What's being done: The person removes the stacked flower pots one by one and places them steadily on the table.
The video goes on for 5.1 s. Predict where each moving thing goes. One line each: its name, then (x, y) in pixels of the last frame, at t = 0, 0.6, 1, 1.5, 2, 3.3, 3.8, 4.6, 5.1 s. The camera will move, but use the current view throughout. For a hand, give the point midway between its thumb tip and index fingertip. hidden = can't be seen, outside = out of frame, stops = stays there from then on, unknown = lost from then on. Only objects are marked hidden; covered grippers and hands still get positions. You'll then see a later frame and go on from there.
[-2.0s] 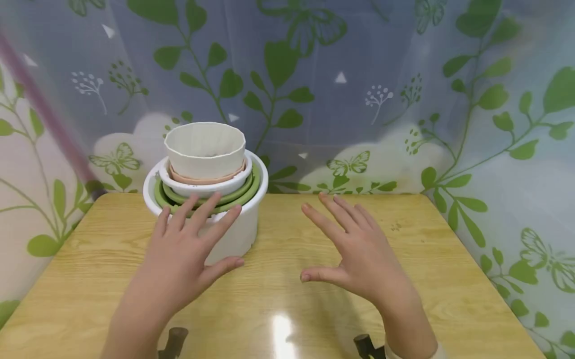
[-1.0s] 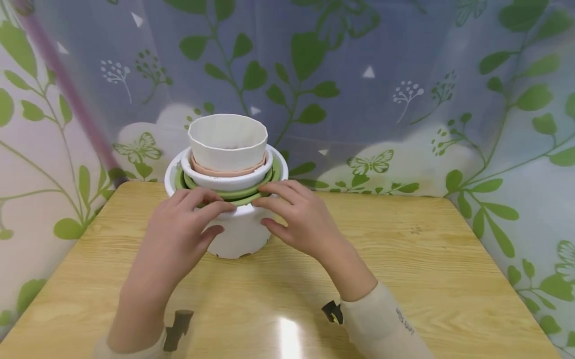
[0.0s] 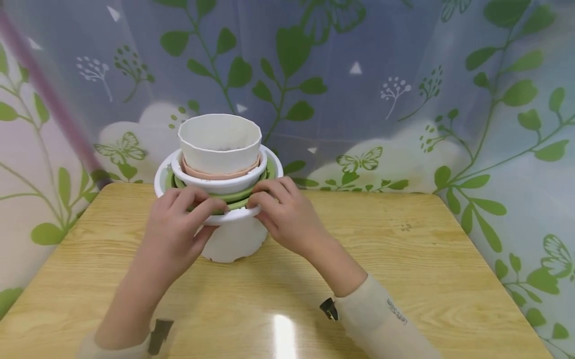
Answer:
small white faceted flower pot: (220, 145) (259, 153) (280, 160) (306, 170) (318, 180) (318, 181) (318, 182) stops
peach faceted flower pot: (220, 174) (258, 183) (278, 191) (303, 203) (314, 214) (310, 221) stops
medium white round flower pot: (220, 185) (257, 195) (278, 204) (303, 215) (316, 226) stops
large white flower pot with nested green pots: (222, 204) (256, 215) (274, 222) (296, 232) (305, 241) stops
left hand: (226, 215) (256, 225) (272, 231) (285, 244) (278, 250) stops
right hand: (253, 206) (283, 219) (302, 228) (322, 245) (339, 262) (340, 205) (335, 208) stops

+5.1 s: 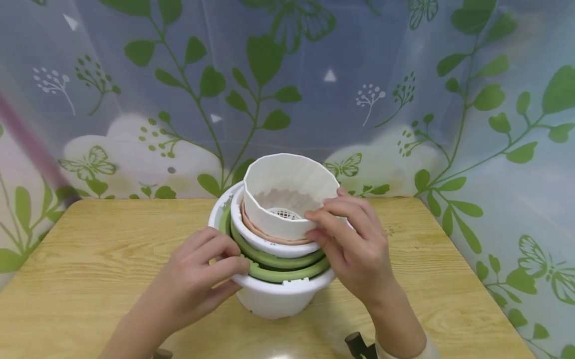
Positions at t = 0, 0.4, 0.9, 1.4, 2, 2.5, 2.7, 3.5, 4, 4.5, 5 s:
small white faceted flower pot: (290, 196) (298, 190) (326, 176) (367, 162) hidden (376, 171) (371, 180) (370, 195) (368, 201) (370, 199) (374, 200)
right hand: (307, 223) (310, 224) (338, 227) (364, 221) (378, 194) (364, 192) (360, 194) (359, 205) (358, 210) (361, 210) (368, 208)

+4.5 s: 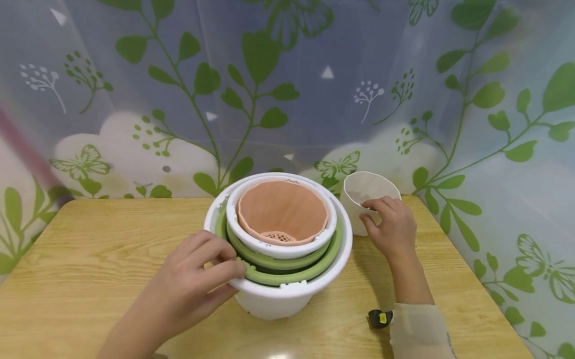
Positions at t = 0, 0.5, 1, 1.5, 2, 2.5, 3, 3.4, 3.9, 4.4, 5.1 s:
peach faceted flower pot: (282, 212) (282, 212) (282, 212) (282, 212) (282, 212) (280, 213) (281, 213) (283, 214) (286, 207) (294, 197) (332, 168)
right hand: (359, 209) (366, 207) (362, 203) (336, 207) (297, 242) (291, 251) (286, 246) (293, 243) (300, 237) (311, 239) (351, 220)

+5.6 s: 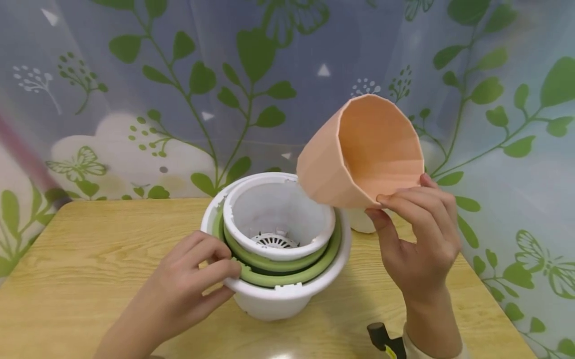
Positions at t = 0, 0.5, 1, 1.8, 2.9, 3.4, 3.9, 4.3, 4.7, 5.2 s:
peach faceted flower pot: (361, 153) (366, 153) (358, 157) (337, 178) (328, 189) (329, 192) (330, 192) (331, 191) (334, 191) (341, 191)
left hand: (241, 275) (238, 276) (233, 277) (225, 282) stops
right hand: (375, 204) (370, 193) (363, 191) (339, 199) (332, 207) (331, 209) (332, 210) (334, 210) (337, 209) (344, 208)

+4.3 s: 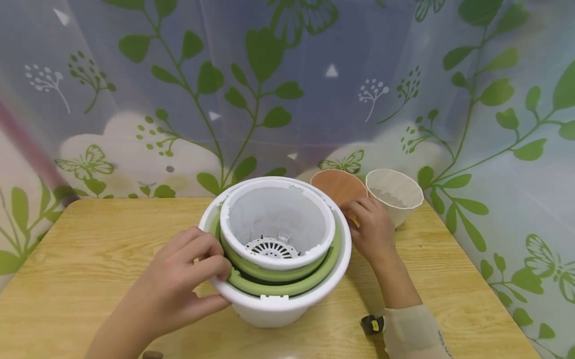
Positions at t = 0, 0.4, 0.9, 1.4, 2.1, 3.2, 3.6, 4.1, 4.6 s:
peach faceted flower pot: (339, 192) (341, 193) (349, 193) stops
right hand: (340, 211) (343, 210) (349, 209) (351, 208) (349, 203) (312, 247) (302, 249) stops

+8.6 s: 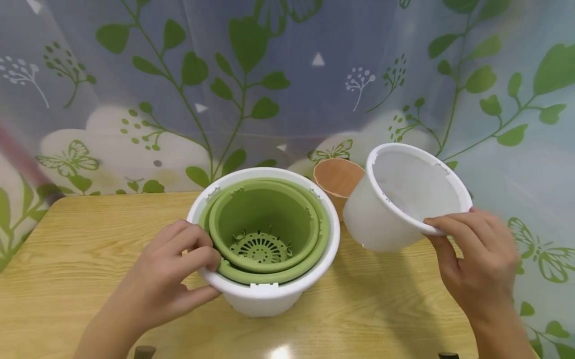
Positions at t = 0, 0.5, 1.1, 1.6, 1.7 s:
medium white round flower pot: (405, 197) (392, 219) (387, 231) (383, 237) (383, 237)
right hand: (422, 224) (405, 236) (393, 246) (390, 252) (390, 253)

